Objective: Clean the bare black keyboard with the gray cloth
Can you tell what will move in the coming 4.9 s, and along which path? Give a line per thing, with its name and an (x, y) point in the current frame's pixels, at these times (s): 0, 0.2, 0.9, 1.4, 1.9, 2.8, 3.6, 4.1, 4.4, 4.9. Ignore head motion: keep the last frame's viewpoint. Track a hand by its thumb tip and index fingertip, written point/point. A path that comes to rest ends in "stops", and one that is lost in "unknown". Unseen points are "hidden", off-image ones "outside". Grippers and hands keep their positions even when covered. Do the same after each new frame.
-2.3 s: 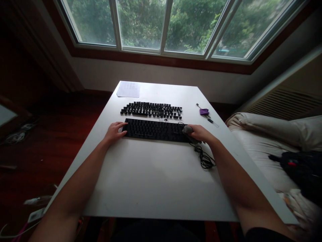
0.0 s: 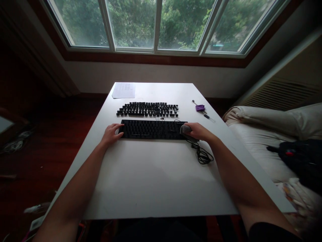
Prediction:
gray cloth: (186, 130) (195, 130) (189, 132) (199, 132) (200, 132) (181, 134) (162, 132) (152, 130) (150, 131) (146, 133)
right hand: (187, 133)/(185, 132) (195, 132)/(193, 131) (191, 135)/(189, 134) (201, 134)/(198, 132) (201, 135)/(199, 133) (182, 136)/(180, 134) (166, 132)/(163, 131) (157, 129)/(154, 129) (155, 129)/(153, 130) (148, 133)/(145, 132)

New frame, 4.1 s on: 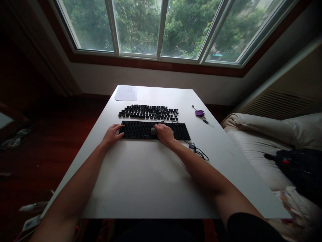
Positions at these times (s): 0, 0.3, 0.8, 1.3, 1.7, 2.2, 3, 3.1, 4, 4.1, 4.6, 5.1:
gray cloth: (154, 131) (152, 132) (148, 134) (149, 133) (144, 135) (140, 138) (128, 131) (132, 132) (137, 139) (140, 140) (150, 139) (123, 132)
left hand: (123, 133)/(125, 126) (123, 133)/(125, 126) (124, 133)/(126, 126) (138, 135)/(138, 129) (137, 133)/(138, 132) (140, 135)/(136, 134) (128, 135)/(131, 130) (130, 137)/(136, 132) (133, 141)/(141, 137) (135, 143)/(143, 138) (144, 144)/(151, 140) (131, 134)/(134, 127)
right hand: (159, 131)/(156, 130) (157, 131)/(155, 131) (150, 134)/(148, 133) (151, 129)/(151, 129) (150, 133)/(150, 132) (146, 136)/(147, 134) (160, 127)/(161, 124) stops

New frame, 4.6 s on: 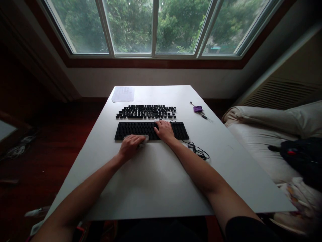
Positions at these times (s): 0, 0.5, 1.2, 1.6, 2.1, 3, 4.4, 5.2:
gray cloth: (144, 139) (118, 134) (140, 130) (122, 128) (122, 127) (142, 130) (140, 124) (141, 130)
left hand: (139, 145)/(146, 140) (126, 135)/(129, 128) (138, 131)/(142, 124) (129, 127)/(130, 121) (134, 129)/(133, 122) (156, 133)/(154, 124) (134, 124)/(136, 121) (153, 135)/(151, 126)
right hand: (155, 128)/(155, 123) (156, 128)/(156, 123) (158, 127)/(157, 123) (160, 127)/(158, 123) (169, 123)/(170, 124) (173, 123)/(172, 124) stops

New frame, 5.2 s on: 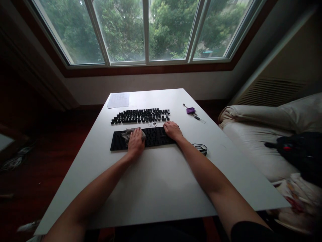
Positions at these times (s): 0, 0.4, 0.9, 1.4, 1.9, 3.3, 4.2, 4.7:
gray cloth: (132, 134) (150, 139) (143, 132) (157, 141) (147, 124) (162, 130) (168, 130) (171, 135)
left hand: (144, 138)/(142, 130) (156, 147)/(160, 140) (152, 137)/(152, 129) (162, 146)/(166, 141) (147, 125)/(148, 121) (172, 136)/(172, 129) (179, 133)/(177, 127) (183, 141)/(184, 134)
right hand: (164, 126)/(164, 128) (165, 126)/(164, 128) (166, 124)/(165, 127) (166, 125)/(165, 126) (174, 121)/(171, 123) (189, 115)/(180, 119) (195, 117)/(185, 117) (198, 116)/(186, 117)

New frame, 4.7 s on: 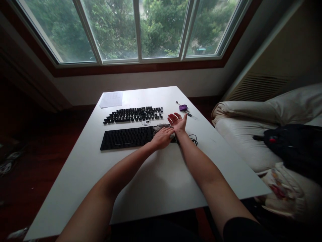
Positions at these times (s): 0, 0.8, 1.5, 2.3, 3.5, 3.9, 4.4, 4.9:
gray cloth: (163, 132) (164, 133) (161, 132) (142, 123) (134, 131) (138, 137) (123, 132) (114, 130)
left hand: (174, 138)/(175, 131) (171, 143)/(170, 129) (165, 144)/(172, 137) (142, 126)/(144, 121) (144, 140)/(147, 133) (131, 135)/(134, 135) (133, 139)/(136, 132) (107, 129)/(109, 130)
right hand: (188, 113)/(177, 114) (186, 112)/(175, 114) (168, 113)/(163, 119) (168, 115)/(162, 121) (168, 116)/(161, 121) (167, 116)/(161, 121) (165, 116)/(161, 121) (162, 117)/(161, 121)

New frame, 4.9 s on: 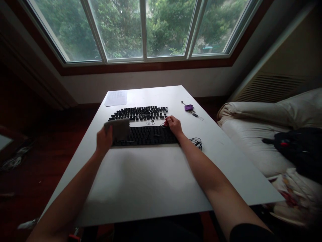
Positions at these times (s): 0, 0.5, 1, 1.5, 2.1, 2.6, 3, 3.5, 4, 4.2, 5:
gray cloth: (119, 129) (109, 133) (124, 132) (109, 132) (132, 130) (145, 130) (136, 117) (143, 126) (159, 131) (150, 130) (139, 131)
left hand: (112, 128)/(114, 129) (120, 137)/(122, 131) (118, 131)/(121, 131) (121, 132)/(121, 128) (146, 134)/(145, 128) (142, 130)/(146, 128) (135, 117)/(137, 117) (157, 128)/(156, 124) (157, 129)/(160, 131) (145, 123)/(146, 128) (138, 142)/(136, 128)
right hand: (168, 117)/(166, 121) (167, 118)/(166, 121) (164, 118)/(164, 120) (165, 118)/(165, 119) (166, 118)/(165, 119) (166, 117)/(166, 119) (167, 116)/(167, 118) (169, 115)/(168, 117) (169, 115)/(168, 117) (167, 115)/(165, 118) (144, 135)/(136, 133)

